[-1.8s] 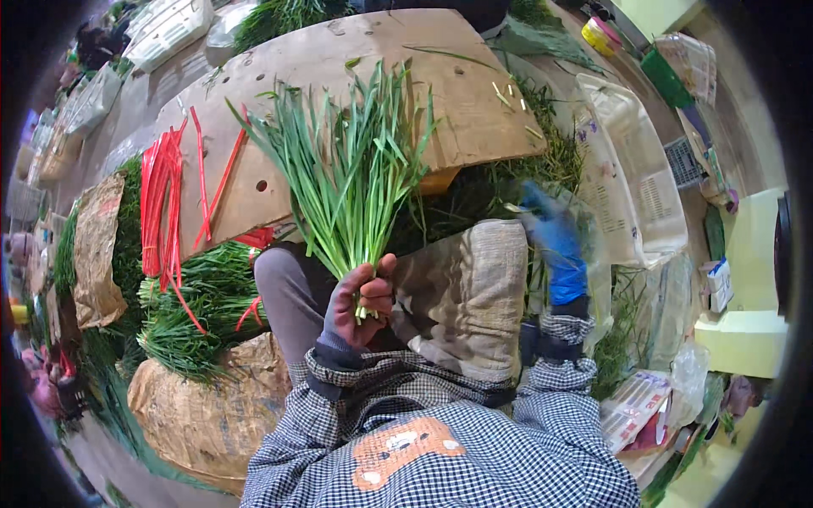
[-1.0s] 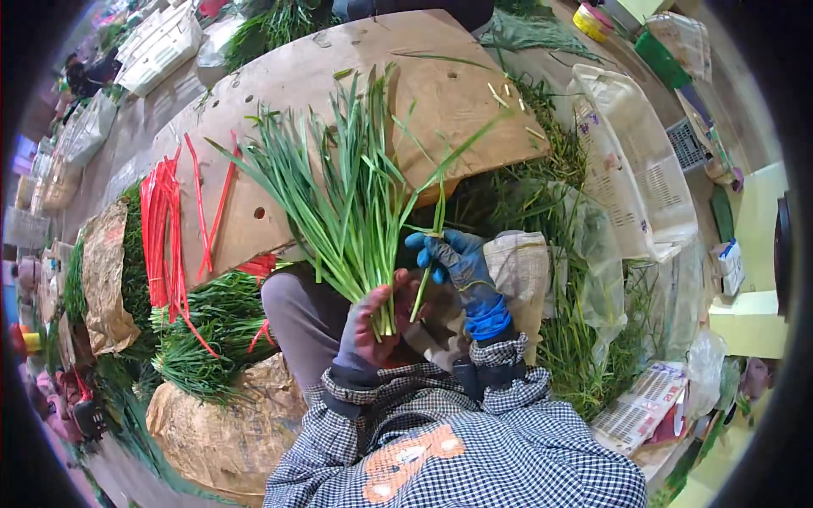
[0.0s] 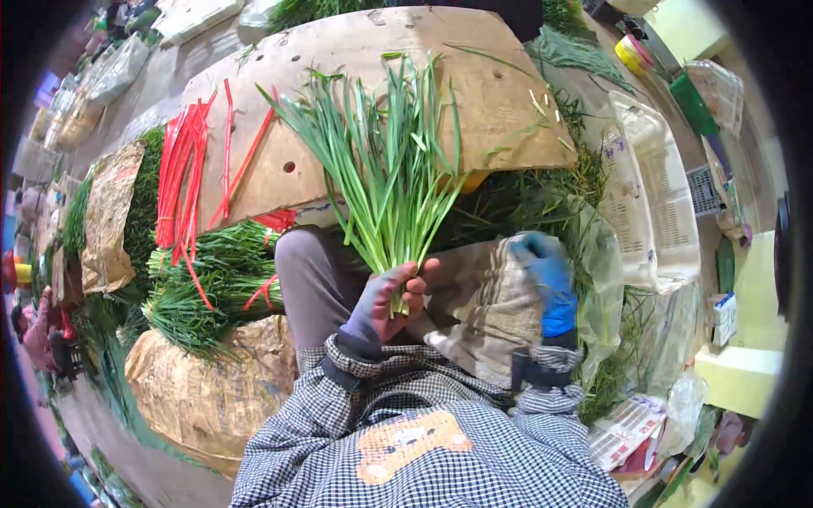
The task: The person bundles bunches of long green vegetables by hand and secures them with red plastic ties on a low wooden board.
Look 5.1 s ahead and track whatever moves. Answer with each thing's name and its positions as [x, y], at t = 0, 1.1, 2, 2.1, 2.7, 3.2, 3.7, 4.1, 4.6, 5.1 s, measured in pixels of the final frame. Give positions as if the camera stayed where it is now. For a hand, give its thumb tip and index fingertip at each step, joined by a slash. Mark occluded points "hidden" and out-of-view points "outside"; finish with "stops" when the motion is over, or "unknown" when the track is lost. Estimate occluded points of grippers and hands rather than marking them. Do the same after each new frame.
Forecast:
bunch of long green garlic chives: [387, 184] [363, 161] [397, 161] [409, 162] [417, 159] [416, 160] [440, 178] [437, 190] [438, 191] [444, 199]
left hand: [409, 265]/[432, 266] [385, 267]/[400, 267] [426, 282]/[422, 256] [429, 284]/[420, 249] [436, 278]/[425, 249] [442, 276]/[436, 253] [454, 284]/[438, 242] [448, 280]/[452, 278] [439, 285]/[458, 275] [416, 266]/[457, 265]
right hand: [513, 248]/[520, 253] [393, 226]/[388, 226] [406, 261]/[423, 215] [403, 265]/[423, 216] [439, 225]/[440, 224] [611, 185]/[623, 162] [458, 237]/[451, 230] [467, 237]/[460, 233] [456, 238]/[449, 229] [489, 233]/[481, 233]

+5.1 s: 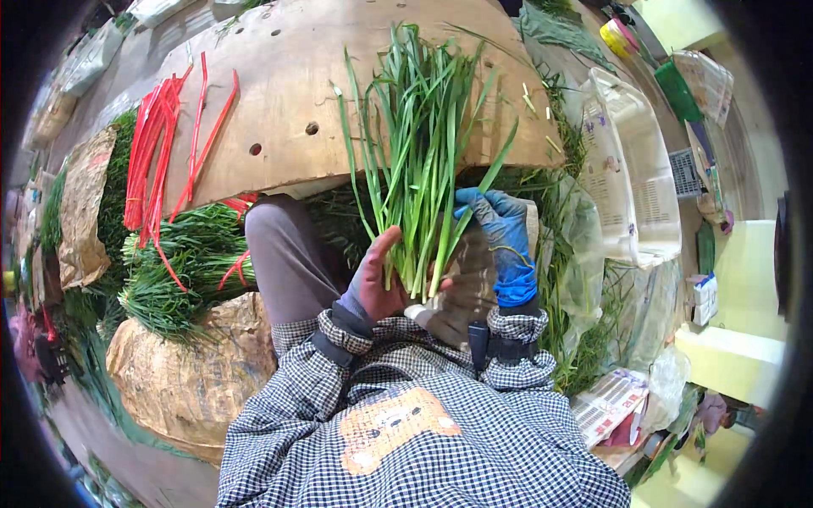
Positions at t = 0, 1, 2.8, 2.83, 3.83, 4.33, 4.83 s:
left hand: [391, 232]/[433, 231] [424, 243]/[435, 234] [430, 240]/[436, 236] [430, 240]/[436, 237] [408, 239]/[437, 237] [425, 251]/[432, 247] [432, 250]/[439, 240]
right hand: [467, 197]/[458, 198] [610, 148]/[612, 138] [635, 166]/[645, 154] [622, 170]/[633, 155] [456, 207]/[456, 200] [452, 207]/[453, 190] [529, 190]/[533, 172]

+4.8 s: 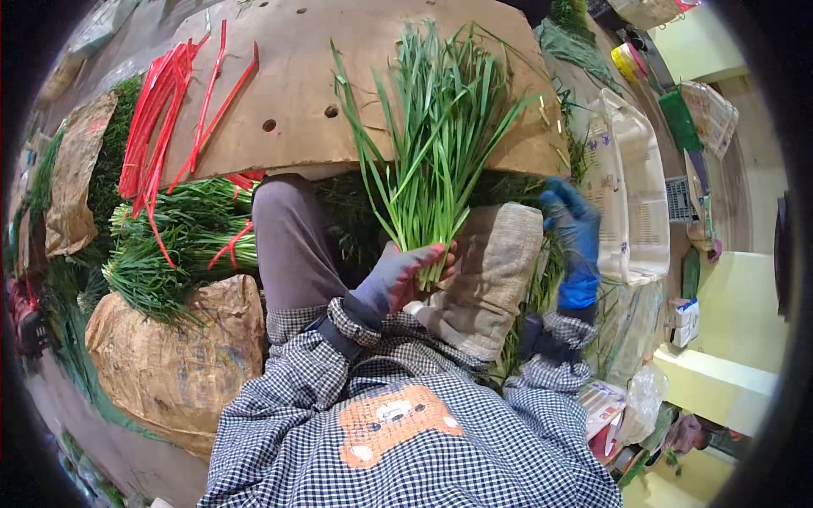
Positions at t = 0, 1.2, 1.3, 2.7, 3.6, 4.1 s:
left hand: [439, 247]/[445, 238] [410, 222]/[444, 229] [411, 221]/[445, 229] [434, 244]/[451, 242] [447, 254]/[444, 249] [452, 258]/[447, 246]
right hand: [538, 198]/[543, 182] [435, 218]/[441, 212] [438, 216]/[442, 211] [623, 235]/[625, 217] [541, 193]/[549, 174] [447, 196]/[448, 198]

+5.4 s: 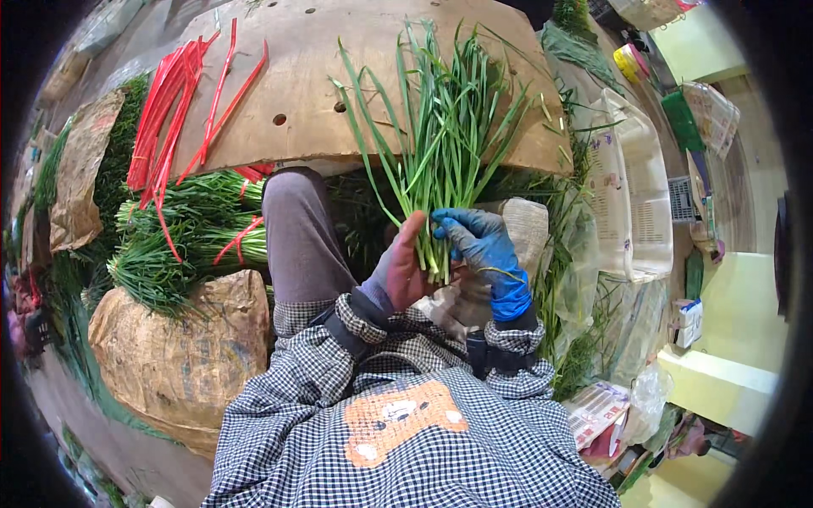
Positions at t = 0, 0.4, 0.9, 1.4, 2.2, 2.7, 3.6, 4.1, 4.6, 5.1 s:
left hand: [415, 212]/[455, 226] [414, 211]/[456, 225] [418, 216]/[457, 225] [433, 233]/[455, 231] [450, 246]/[458, 243] [447, 242]/[447, 250] [439, 236]/[451, 237] [443, 242]/[446, 240] [448, 245]/[449, 243] [442, 233]/[444, 234]
right hand: [444, 225]/[441, 221] [431, 256]/[433, 217] [461, 241]/[460, 230] [456, 252]/[466, 249] [677, 211]/[682, 204] [458, 255]/[465, 254] [452, 267]/[453, 267] [469, 254]/[463, 261] [458, 244]/[463, 243] [660, 198]/[661, 188]

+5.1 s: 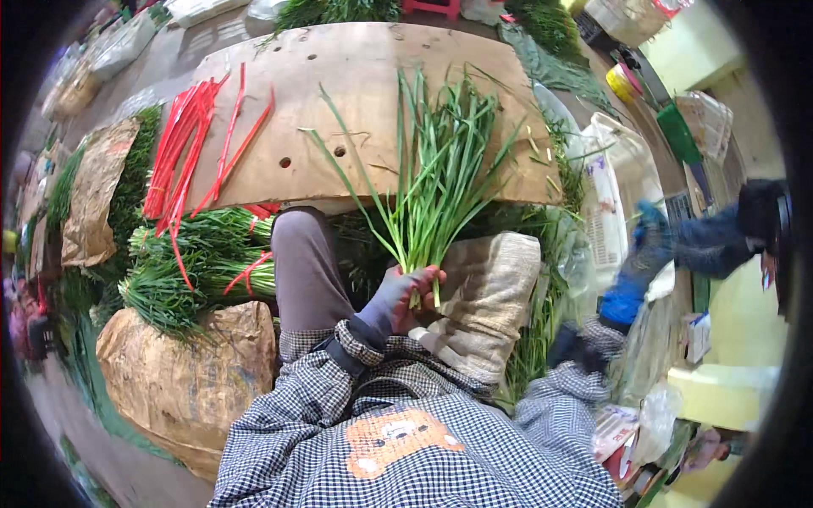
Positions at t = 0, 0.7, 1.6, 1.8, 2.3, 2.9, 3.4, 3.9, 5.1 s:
bunch of long green garlic chives: [434, 184] [450, 178] [474, 210] [561, 210] [549, 190] [472, 166] [423, 201] stops
left hand: [433, 266]/[435, 267] [437, 298]/[432, 263] [386, 148]/[397, 153] [341, 170]/[347, 163] [523, 337]/[536, 284] [498, 287]/[508, 271] [452, 292]/[458, 286] [448, 295]/[456, 290] [431, 269]/[448, 269]
right hand: [643, 213]/[644, 203] [419, 271]/[433, 242] [495, 290]/[496, 279] [560, 266]/[563, 255] [560, 255]/[562, 242] [492, 245]/[479, 247] [452, 260]/[458, 251] [443, 249]/[446, 244] [448, 262]/[449, 261]

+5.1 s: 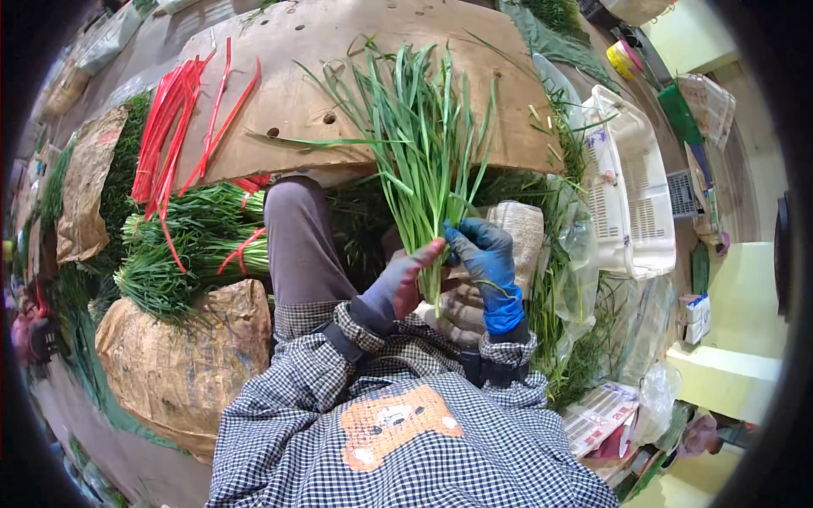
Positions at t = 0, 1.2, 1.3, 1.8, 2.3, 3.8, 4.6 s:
bunch of long green garlic chives: [419, 171] [414, 155] [419, 154] [420, 147] [421, 154] [407, 157] [401, 152]
left hand: [431, 239]/[448, 239] [439, 228]/[457, 228] [448, 233]/[461, 231] [454, 252]/[455, 242] [452, 252]/[449, 241] [409, 231]/[434, 231] [389, 221]/[423, 205]
right hand: [449, 232]/[450, 231] [457, 267]/[458, 277] [447, 267]/[454, 274] [435, 199]/[440, 182] [431, 196]/[432, 187] [428, 217]/[437, 185] [425, 250]/[438, 247]

